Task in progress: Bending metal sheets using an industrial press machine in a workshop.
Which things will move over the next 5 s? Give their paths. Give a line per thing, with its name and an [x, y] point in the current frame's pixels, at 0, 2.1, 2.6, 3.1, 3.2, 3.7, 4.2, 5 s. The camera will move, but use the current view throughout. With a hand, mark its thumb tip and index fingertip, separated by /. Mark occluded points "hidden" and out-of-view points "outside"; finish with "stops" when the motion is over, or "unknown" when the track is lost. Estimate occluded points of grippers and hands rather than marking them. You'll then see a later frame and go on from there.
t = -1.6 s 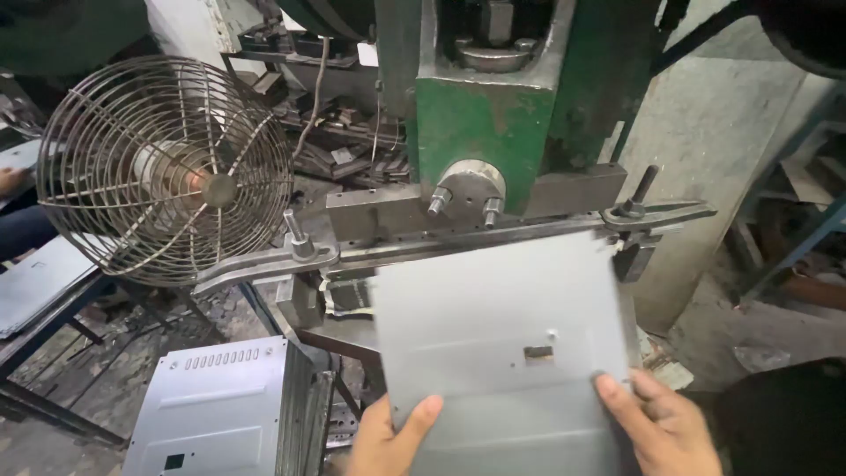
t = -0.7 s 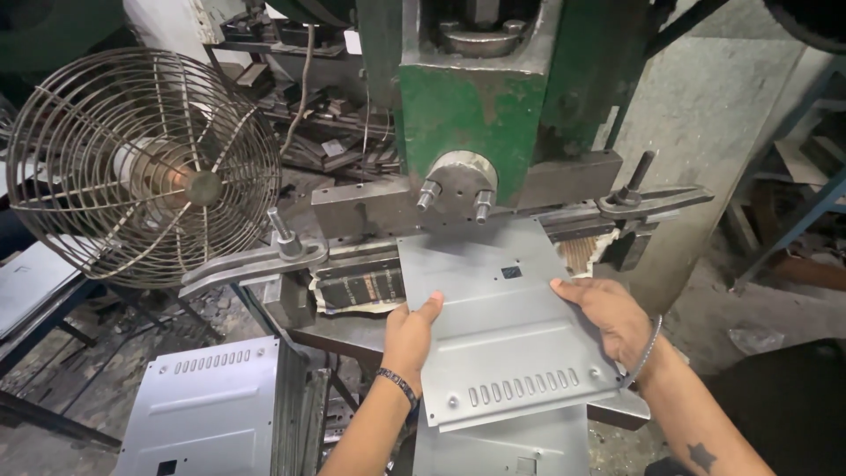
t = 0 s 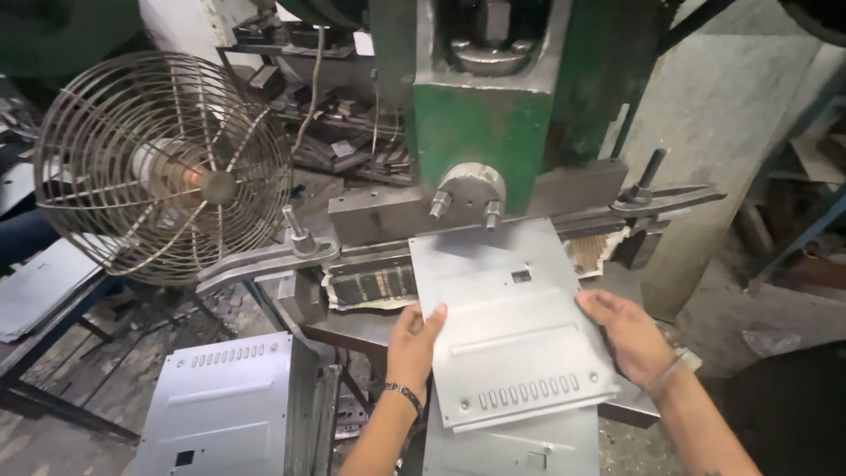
grey vented metal sheet: [509, 317] [508, 446] stops
grey vented metal sheet: [218, 420] [218, 420] [215, 457] [356, 413] [383, 404] [511, 319] [514, 319] [481, 419]

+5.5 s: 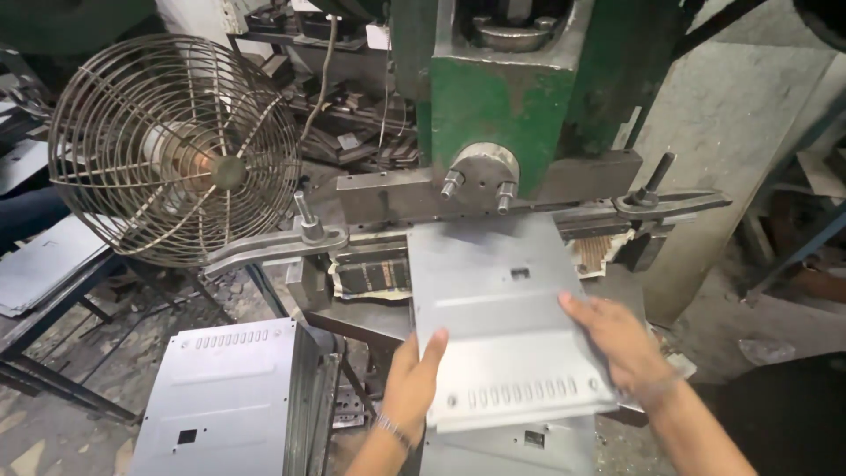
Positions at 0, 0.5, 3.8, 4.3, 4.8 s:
grey vented metal sheet: [505, 317] [508, 310] [513, 466] stops
grey vented metal sheet: [218, 407] [218, 407] hidden hidden [375, 364]
left hand: [442, 334]/[448, 328] [448, 317]/[455, 311] unknown

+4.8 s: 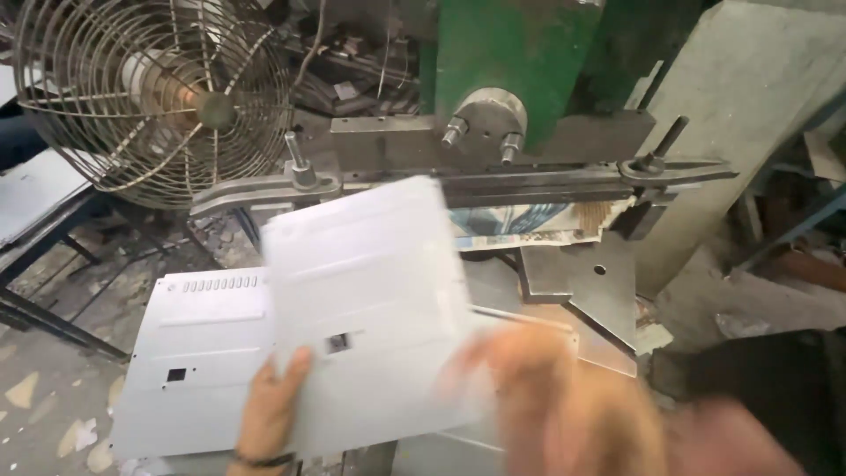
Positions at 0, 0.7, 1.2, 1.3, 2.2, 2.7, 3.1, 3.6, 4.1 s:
grey vented metal sheet: [370, 317] [515, 277] [515, 275] [516, 273] [448, 402] [514, 271] stops
left hand: [301, 355]/[301, 350] [461, 280]/[466, 278] [461, 276]/[465, 275] [461, 276]/[465, 275] [388, 354]/[399, 333] [445, 280]/[464, 291] [446, 289]/[460, 287] stops
right hand: [605, 338]/[566, 345] [571, 264]/[567, 271] [570, 260]/[568, 268] [570, 259]/[568, 268] [501, 407]/[507, 377] [570, 266]/[556, 275] stops

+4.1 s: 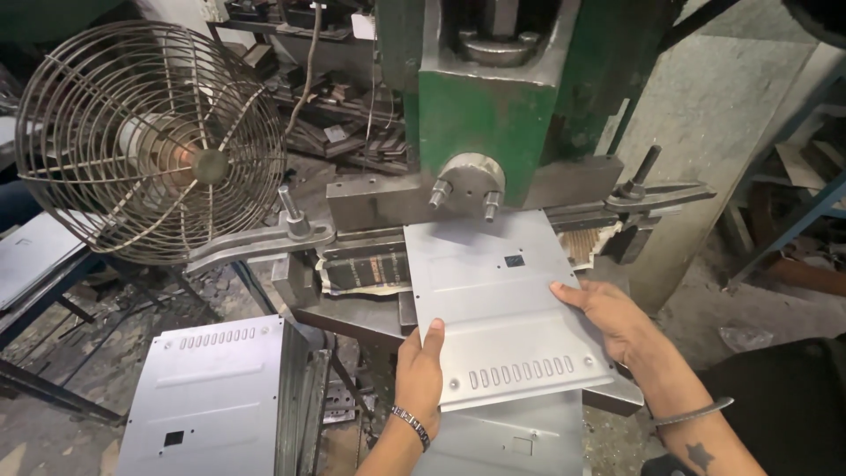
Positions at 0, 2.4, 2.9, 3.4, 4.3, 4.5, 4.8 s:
grey vented metal sheet: [502, 301] [499, 454] stops
grey vented metal sheet: [205, 406] hidden hidden [220, 424] [503, 304] stops
right hand: [554, 288]/[547, 296] outside [756, 183]/[679, 158] outside/[694, 87] [560, 293]/[555, 302] stops

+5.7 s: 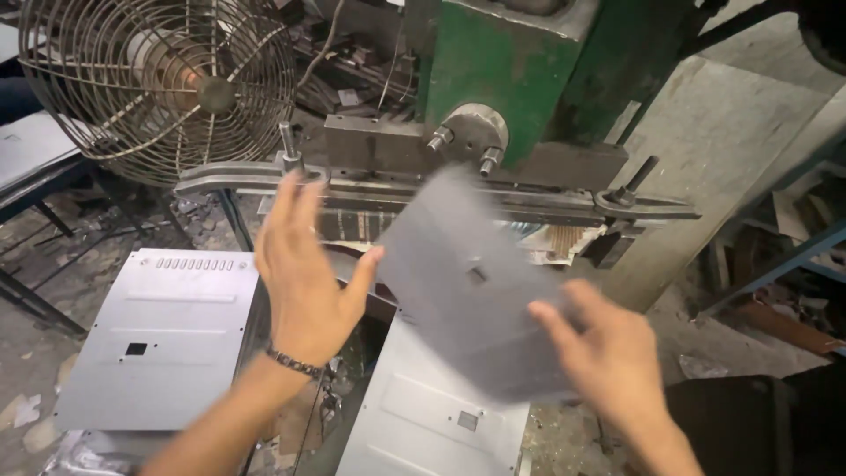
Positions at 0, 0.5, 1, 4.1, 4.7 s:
grey vented metal sheet: [476, 291] [453, 328] [477, 273] [446, 425] [446, 425]
grey vented metal sheet: [164, 337] [164, 337] [164, 337] [138, 359] [475, 283]
left hand: [381, 261]/[329, 209] [376, 286]/[391, 285] [419, 229]/[420, 246] [35, 365]/[60, 371] [417, 273]/[422, 281]
right hand: [531, 321]/[549, 310] [523, 336]/[510, 328] [532, 272]/[529, 278] [500, 402]/[492, 404] [538, 276]/[536, 290]

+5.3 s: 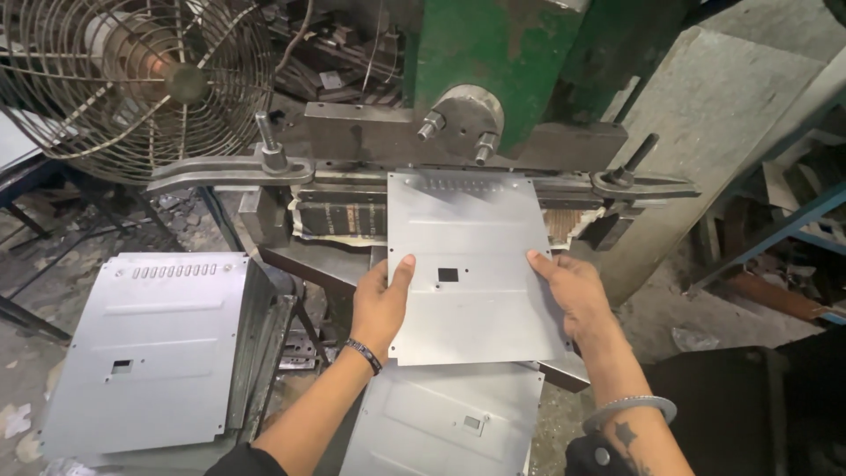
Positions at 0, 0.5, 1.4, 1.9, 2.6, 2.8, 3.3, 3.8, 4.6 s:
grey vented metal sheet: [472, 267] [472, 267] [441, 360] [471, 262] [474, 263] [472, 263] [451, 395] [441, 402] [463, 393]
left hand: [411, 258]/[415, 266] [412, 258]/[418, 267] [376, 272]/[358, 205] [412, 263]/[404, 259] [412, 261]/[405, 256] [413, 264]/[404, 269] [378, 376]/[356, 343] [387, 370]/[381, 381] [404, 366]/[397, 391]
right hand: [531, 254]/[531, 268] [532, 253]/[530, 267] [471, 336]/[482, 324] [525, 248]/[520, 261] [525, 246]/[519, 259] [528, 245]/[519, 256] [534, 409]/[571, 399] [495, 399]/[500, 407] [516, 379]/[517, 396]

